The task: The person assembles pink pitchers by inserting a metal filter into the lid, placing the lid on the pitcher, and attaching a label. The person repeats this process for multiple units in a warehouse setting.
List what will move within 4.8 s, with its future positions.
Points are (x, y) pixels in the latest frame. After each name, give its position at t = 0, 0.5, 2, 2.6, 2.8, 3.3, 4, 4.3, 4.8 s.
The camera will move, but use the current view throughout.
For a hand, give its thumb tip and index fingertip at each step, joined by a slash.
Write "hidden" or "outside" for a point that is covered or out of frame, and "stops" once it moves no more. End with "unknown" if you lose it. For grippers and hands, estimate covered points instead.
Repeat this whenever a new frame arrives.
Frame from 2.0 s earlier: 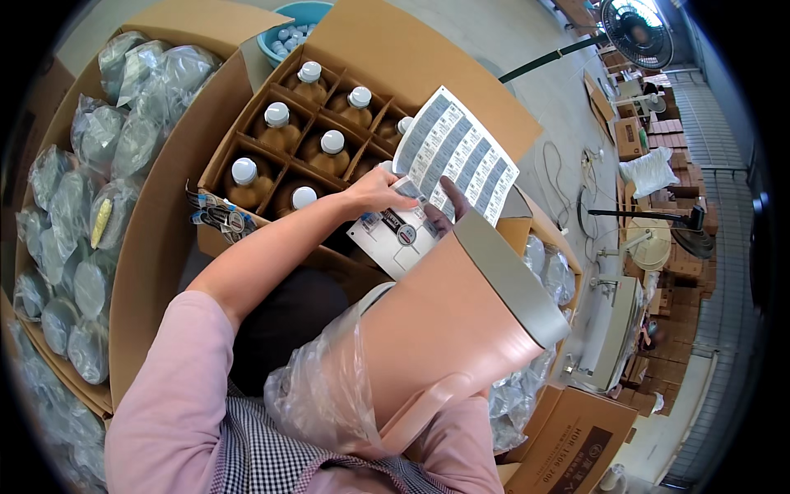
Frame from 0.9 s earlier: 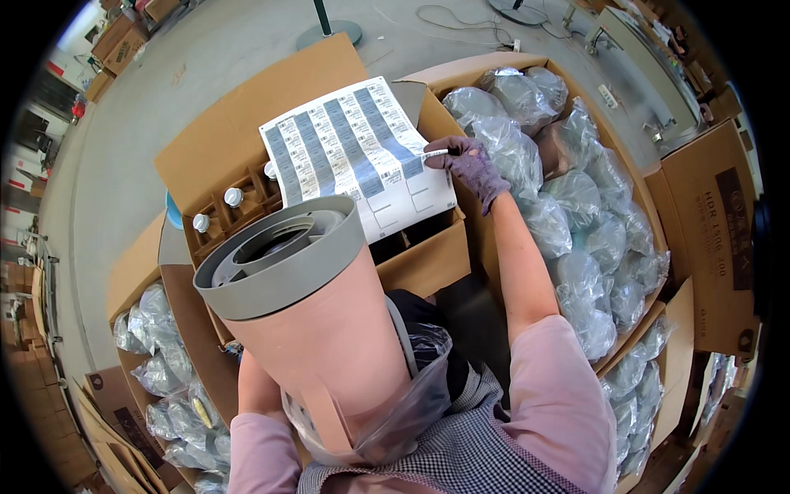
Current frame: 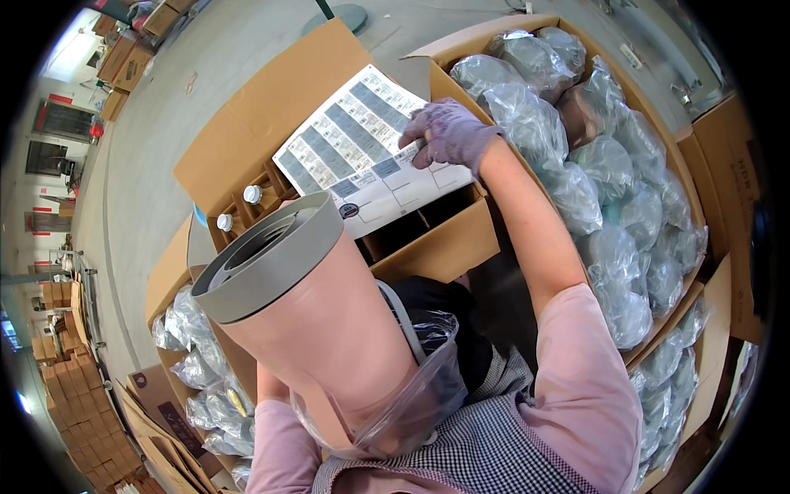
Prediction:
pink pitcher body: (331, 343) (331, 343) (331, 343) (331, 343) (341, 366) (352, 385) (358, 370) (355, 375) (362, 367)
gray round screw-on lid: (267, 256) (267, 256) (267, 256) (267, 256) (252, 276) (261, 305) (270, 300) (263, 318) (275, 310)
sheet of barcode labels: (368, 154) (377, 160) (363, 148) (343, 139) stops
barcode label sticker: hidden hidden hidden (185, 268) (276, 331) (311, 322) (313, 320) (312, 327) (325, 325)
left hand: (284, 293)/(282, 281) (300, 228)/(296, 216) (305, 198)/(304, 199) (179, 284)/(177, 278) (244, 323)/(237, 322) (284, 320)/(282, 319) (296, 326)/(283, 321) (292, 327)/(254, 309) (277, 298)/(266, 273)
right hand: (421, 164)/(409, 145) (442, 143)/(447, 128) (345, 179)/(333, 181) (298, 157)/(282, 157) (267, 248)/(280, 219) (300, 309)/(288, 244) (341, 317)/(291, 248) (344, 326)/(287, 253) (351, 326)/(275, 280)

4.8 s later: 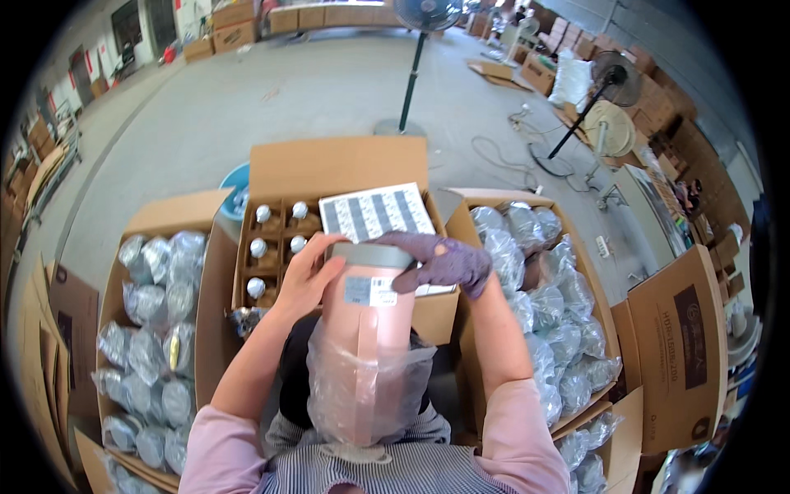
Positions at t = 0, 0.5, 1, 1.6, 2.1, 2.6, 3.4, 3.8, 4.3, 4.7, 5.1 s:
pink pitcher body: (367, 340) (360, 347) (384, 348) (370, 357) (359, 360) (352, 351) (371, 339) stops
gray round screw-on lid: (370, 254) (352, 260) (356, 259) (361, 266) (366, 282) (358, 260) (340, 199) (370, 211) (401, 205) (403, 211) (403, 232)
barcode label sticker: (370, 291) (354, 294) (376, 296) (349, 288) hidden hidden hidden hidden hidden hidden hidden
clear plastic bag: (367, 393) (367, 393) (367, 393) (365, 402) (355, 409) stops
left hand: (342, 263)/(346, 244) (348, 281)/(334, 248) (380, 340)/(359, 292) (361, 344)/(332, 309) (314, 233)/(358, 237) (272, 246)/(319, 221) (327, 225)/(322, 198) (357, 247)/(359, 201) (408, 240)/(398, 204) (397, 251)/(397, 218) (340, 240)/(338, 248)
right hand: (399, 290)/(367, 245) (368, 308)/(352, 247) (372, 260)/(365, 244) (354, 258)/(349, 240) (419, 235)/(382, 266) (428, 232)/(407, 184) (364, 190)/(383, 150) (393, 193)/(368, 195) (420, 208)/(406, 202) (421, 203)/(405, 206) (400, 222)/(423, 222)

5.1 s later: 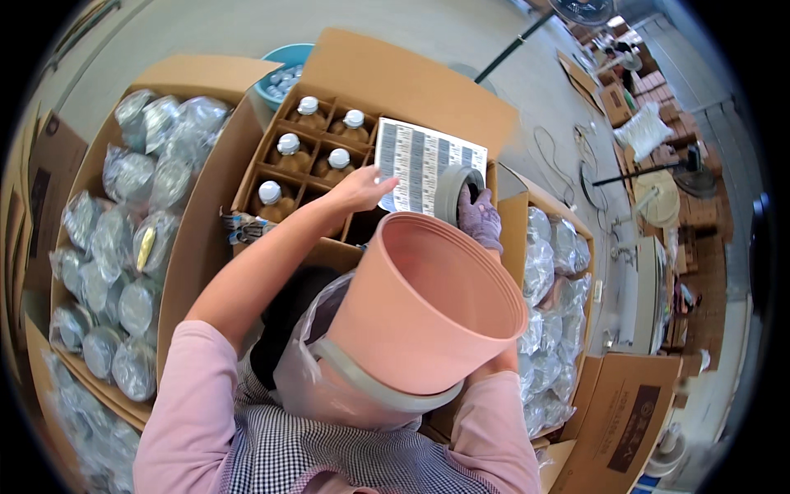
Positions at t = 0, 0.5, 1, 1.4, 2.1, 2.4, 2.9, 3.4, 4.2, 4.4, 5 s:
pink pitcher body: (407, 331) (407, 331) (407, 331) (407, 331) (342, 316) (394, 321) (394, 321) (382, 316) (401, 346) (392, 352) (403, 340)
gray round screw-on lid: (459, 198) (514, 231) (530, 234) (512, 224) (489, 229) stops
sheet of barcode labels: (426, 170) (448, 175) (451, 160) (463, 197) (525, 225) stops
shiny silver flask liner: hidden hidden hidden (378, 184) (373, 184) (388, 171) (460, 127) (452, 195) (457, 306) (433, 298) (484, 297)
left hand: (398, 179)/(386, 184) (413, 168)/(416, 154) (393, 141)/(392, 130) (427, 175)/(420, 164) (307, 179)/(348, 241) (341, 143)/(383, 165) (431, 73)/(469, 91) (351, 199)/(386, 165) (409, 236)/(445, 202) (406, 243)/(432, 205) (401, 222)/(437, 206)
right hand: (462, 186)/(481, 195) (516, 226)/(528, 229) (536, 227)/(555, 233) (515, 211)/(536, 222) (380, 182)/(388, 162) (389, 157)/(403, 147) (541, 157)/(567, 106) (486, 241)/(508, 147) (456, 323)/(421, 260) (425, 313)/(411, 263) (506, 179)/(503, 169)

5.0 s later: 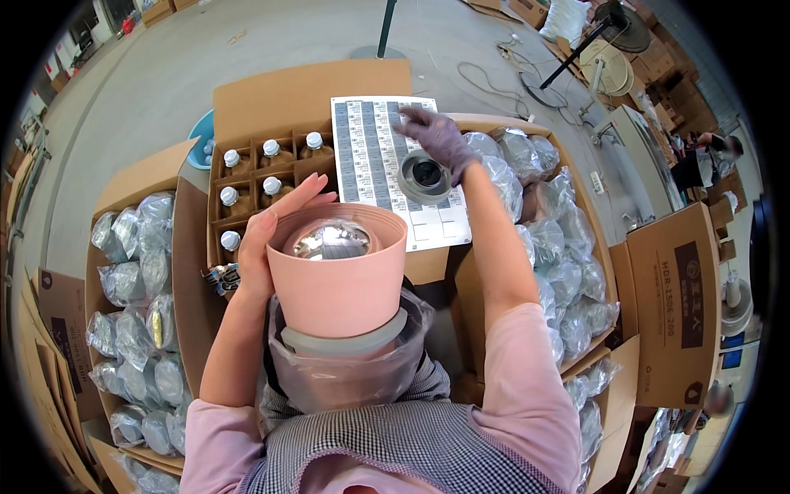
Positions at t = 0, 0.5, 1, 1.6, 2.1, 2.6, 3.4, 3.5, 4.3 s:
gray round screw-on lid: (425, 174) (353, 114) (252, 106) (322, 196) (360, 219) (343, 221) (358, 210) (330, 209) (315, 213)
left hand: (267, 209)/(317, 180) (297, 161)/(299, 135) (238, 190)/(223, 126) (279, 230)/(309, 184) (353, 227)/(340, 204) (328, 234)/(328, 211) (368, 219)/(351, 187) (333, 217)/(330, 176) (258, 211)/(300, 200)
right hand: (399, 122)/(399, 115) (347, 140)/(364, 90) (375, 87)/(353, 96) (367, 137)/(325, 158) (341, 188)/(305, 179) (375, 172)/(320, 182) (371, 179)/(343, 174) (372, 160)/(336, 171) (365, 159)/(322, 178)

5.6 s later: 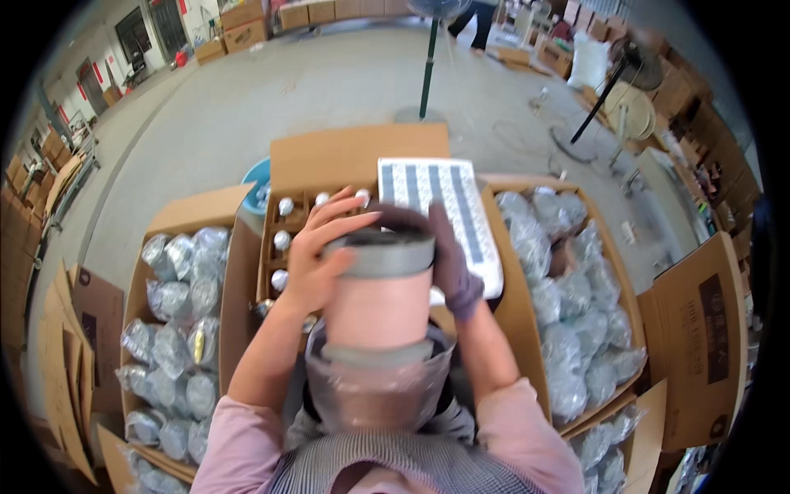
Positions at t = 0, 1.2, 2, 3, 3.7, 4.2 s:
pink pitcher body: (378, 330) (366, 340) (360, 370) (373, 397) (371, 390) (362, 396)
gray round screw-on lid: (383, 252) (357, 267) (341, 293) (391, 320) (394, 306) (330, 310)
clear plastic bag: (377, 393) (377, 393) (377, 393) (353, 435) (351, 390) (358, 393)
left hand: (316, 234)/(350, 207) (337, 264)/(348, 262) (300, 253)/(336, 244) (311, 352)/(338, 332) (302, 295)/(309, 295) (198, 348)/(194, 292)
right hand: (416, 218)/(390, 193) (368, 270)/(355, 256) (380, 314)/(355, 278) (405, 324)/(382, 302) (448, 372)/(412, 272) (344, 319)/(355, 293)

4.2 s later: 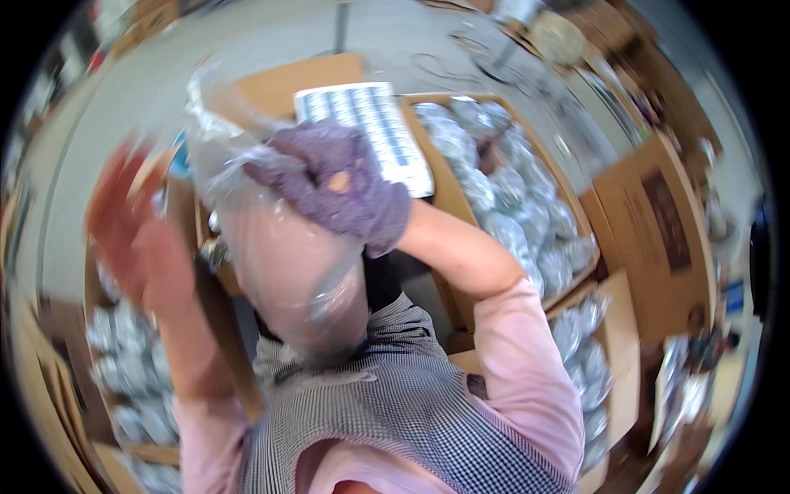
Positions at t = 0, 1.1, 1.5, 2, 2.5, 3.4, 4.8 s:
pink pitcher body: (296, 259) (403, 262) (361, 225) (384, 171) (412, 131) (481, 114) (488, 153)
gray round screw-on lid: (253, 173) (477, 243) (465, 245) (481, 215) (482, 197) hidden hidden
barcode label sticker: hidden (423, 293) (437, 261) (452, 227) (464, 196) hidden hidden
clear plastic bag: (284, 235) (420, 257) (358, 226) (377, 167) (411, 129) (479, 109) (486, 151)
left hand: (136, 221)/(134, 172) (314, 326)/(325, 316) (302, 266)/(306, 240) (332, 196)/(340, 175) (372, 97)/(369, 89) (477, 128)/(468, 125) (472, 170)/(466, 162)
right hand: (265, 174)/(275, 157) (493, 220)/(488, 207) (452, 237)/(448, 222) (475, 205)/(462, 192) (463, 206)/(468, 187) (500, 171)/(502, 173) (497, 165)/(496, 169)

